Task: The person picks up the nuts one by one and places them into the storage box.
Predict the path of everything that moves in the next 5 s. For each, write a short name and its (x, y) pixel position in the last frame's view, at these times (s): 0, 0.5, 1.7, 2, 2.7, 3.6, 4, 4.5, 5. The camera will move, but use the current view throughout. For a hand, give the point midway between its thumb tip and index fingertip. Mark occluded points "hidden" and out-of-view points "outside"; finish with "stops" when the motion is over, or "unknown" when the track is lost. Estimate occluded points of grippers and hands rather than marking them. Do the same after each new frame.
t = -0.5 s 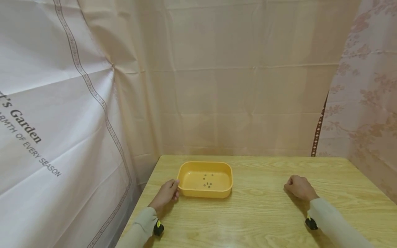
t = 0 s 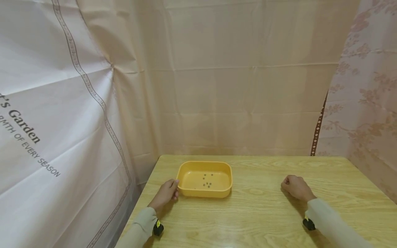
small metal nut: (282, 185) (277, 184) (265, 185) (263, 185) (257, 186) (247, 186) (242, 185) (235, 184) (231, 184)
right hand: (285, 186) (279, 186) (266, 185) (264, 186) (258, 185) (247, 186) (243, 185) (237, 185) (232, 185)

